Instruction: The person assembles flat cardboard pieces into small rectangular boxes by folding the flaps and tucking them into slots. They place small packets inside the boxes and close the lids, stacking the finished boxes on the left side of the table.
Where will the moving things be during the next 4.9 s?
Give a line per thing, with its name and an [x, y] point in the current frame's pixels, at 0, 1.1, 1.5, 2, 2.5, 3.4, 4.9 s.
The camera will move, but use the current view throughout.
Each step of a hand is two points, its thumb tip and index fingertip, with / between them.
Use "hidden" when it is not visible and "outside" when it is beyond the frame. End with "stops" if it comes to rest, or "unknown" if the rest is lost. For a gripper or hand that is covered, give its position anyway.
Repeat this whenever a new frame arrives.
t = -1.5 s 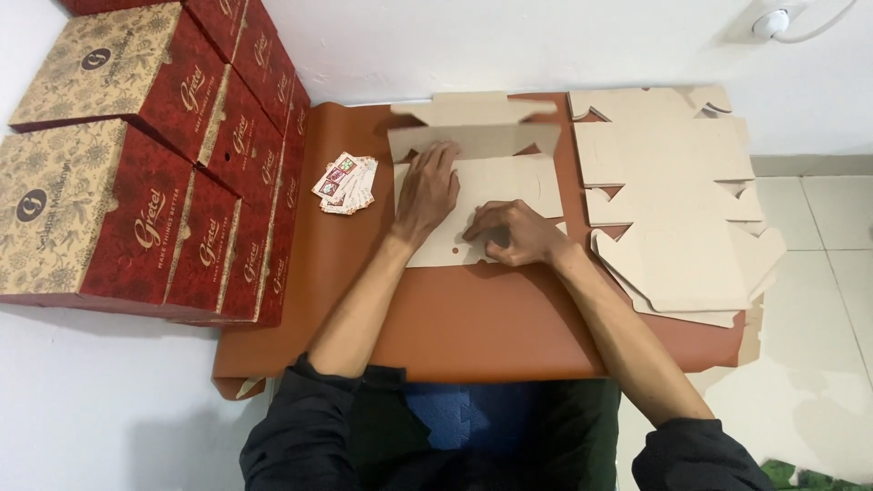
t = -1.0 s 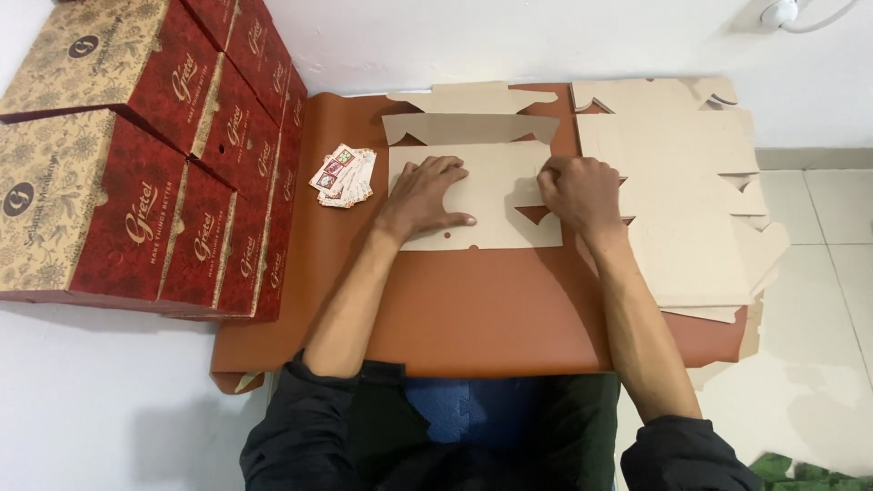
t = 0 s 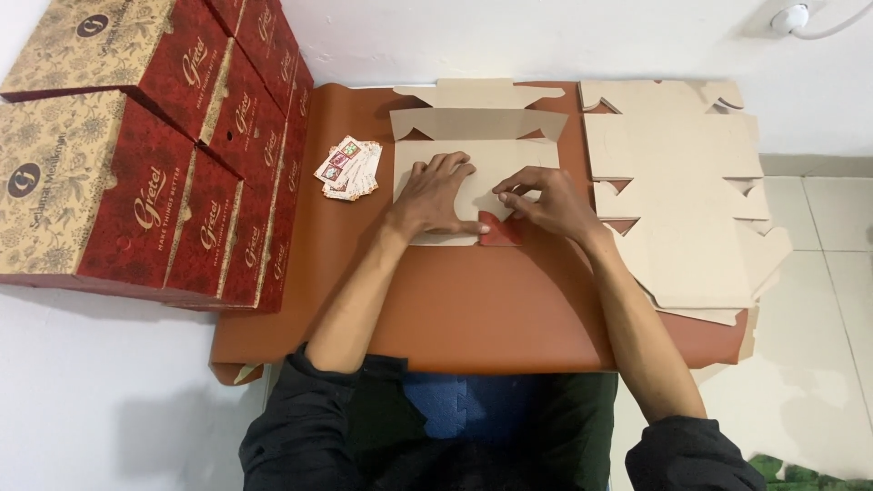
left hand: [490, 233]/[473, 174] [483, 238]/[473, 173] [422, 166]/[404, 187] [442, 147]/[440, 179] [458, 160]/[448, 193] [430, 230]/[423, 207] [471, 216]/[478, 190]
right hand: [505, 199]/[499, 190] [519, 234]/[514, 232] [511, 239]/[491, 229] [488, 236]/[488, 226] [471, 228]/[492, 226] [470, 240]/[495, 228] [537, 163]/[532, 144]

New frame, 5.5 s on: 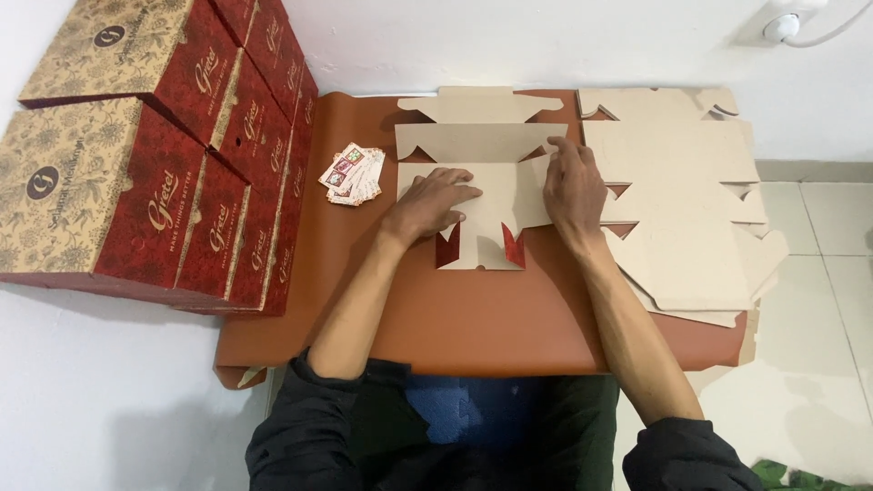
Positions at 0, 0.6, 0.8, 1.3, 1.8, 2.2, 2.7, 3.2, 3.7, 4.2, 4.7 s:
left hand: [458, 218]/[477, 197] [462, 219]/[476, 174] [459, 218]/[486, 176] [464, 211]/[481, 199] [462, 211]/[480, 199] [461, 212]/[480, 198] [423, 161]/[417, 167] [425, 134]/[432, 143] [447, 197]/[456, 166] [439, 170]/[441, 169] [443, 182]/[442, 168]
right hand: [559, 160]/[549, 140] [513, 178]/[503, 174] [508, 183]/[499, 178] [508, 190]/[507, 177] [513, 202]/[513, 184] [511, 226]/[503, 190] [493, 201]/[505, 192] [493, 201]/[504, 192] [482, 201]/[500, 188] [471, 215]/[472, 188] [471, 215]/[473, 188]

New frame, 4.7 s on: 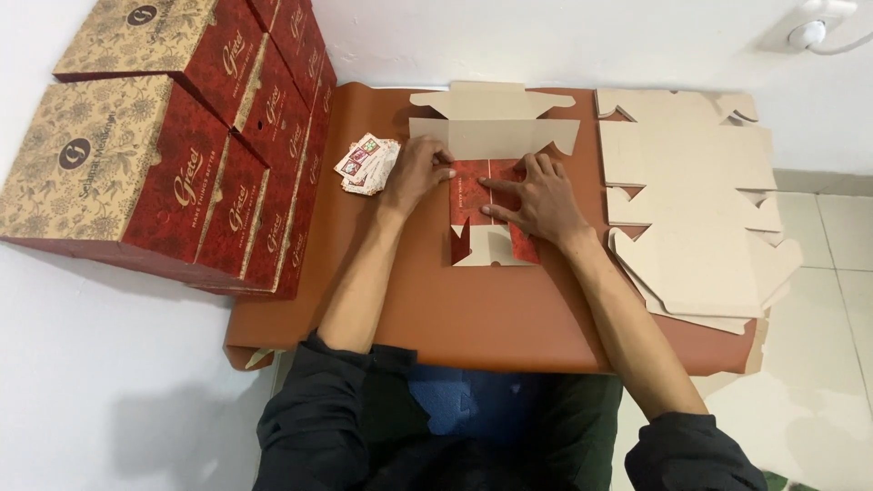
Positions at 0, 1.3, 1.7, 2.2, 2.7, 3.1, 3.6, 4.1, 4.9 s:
red and tan cardboard box: [491, 188] [489, 191] [484, 193] [515, 185] [526, 165] [514, 176] [485, 157] [486, 147] [528, 160]
left hand: [456, 175]/[455, 161] [446, 232]/[455, 172] [430, 230]/[453, 176] [476, 153]/[478, 145] [500, 217]/[492, 178] [477, 226]/[482, 203] [443, 199]/[466, 177] [451, 182]/[463, 165] [489, 195]/[499, 191]
right hand: [482, 209]/[486, 182] [545, 155]/[571, 123] [550, 150]/[554, 136] [613, 140]/[602, 147] [596, 161]/[582, 160] [614, 153]/[598, 138] [606, 172]/[566, 139] [608, 146]/[594, 139] [510, 196]/[511, 177]

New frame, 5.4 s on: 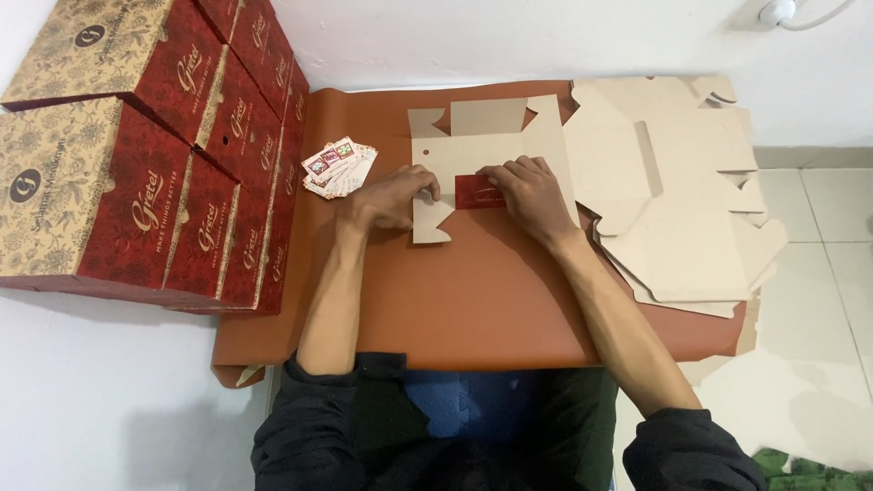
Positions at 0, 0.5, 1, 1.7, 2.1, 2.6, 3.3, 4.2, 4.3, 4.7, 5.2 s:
red and tan cardboard box: [505, 154] [502, 150] [504, 149] [503, 149] [502, 147] [505, 147] [500, 143] stops
left hand: [406, 228]/[433, 203] [457, 184]/[461, 177] [462, 186]/[467, 173] [465, 195]/[469, 179] [466, 202]/[468, 185] [485, 202]/[481, 191] [462, 181]/[461, 171] [473, 187]/[474, 178] stops
right hand: [490, 175]/[483, 173] [489, 174]/[482, 173] [486, 181]/[482, 175] [485, 186]/[486, 182] [484, 188]/[484, 183] [491, 199]/[487, 171] [572, 222]/[529, 178] [509, 179]/[511, 168] [507, 181]/[510, 172] [503, 182]/[509, 172] [496, 190]/[505, 177]

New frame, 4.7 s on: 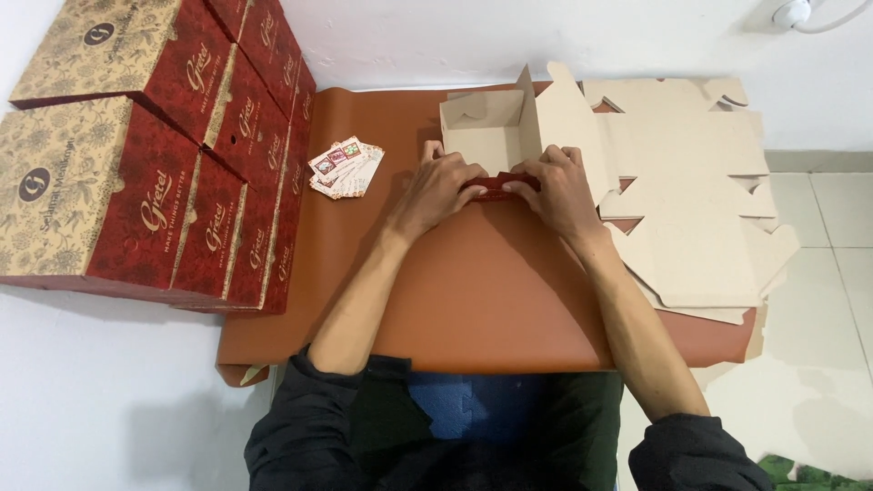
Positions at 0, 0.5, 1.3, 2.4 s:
red and tan cardboard box: [502, 142] [504, 141] [486, 166] [484, 152]
left hand: [482, 192]/[482, 181] [482, 191]/[483, 183] [445, 149]/[461, 157] [468, 195]/[466, 188]
right hand: [510, 185]/[516, 174] [503, 193]/[512, 179] [500, 182]/[518, 192] [504, 193]/[510, 186]

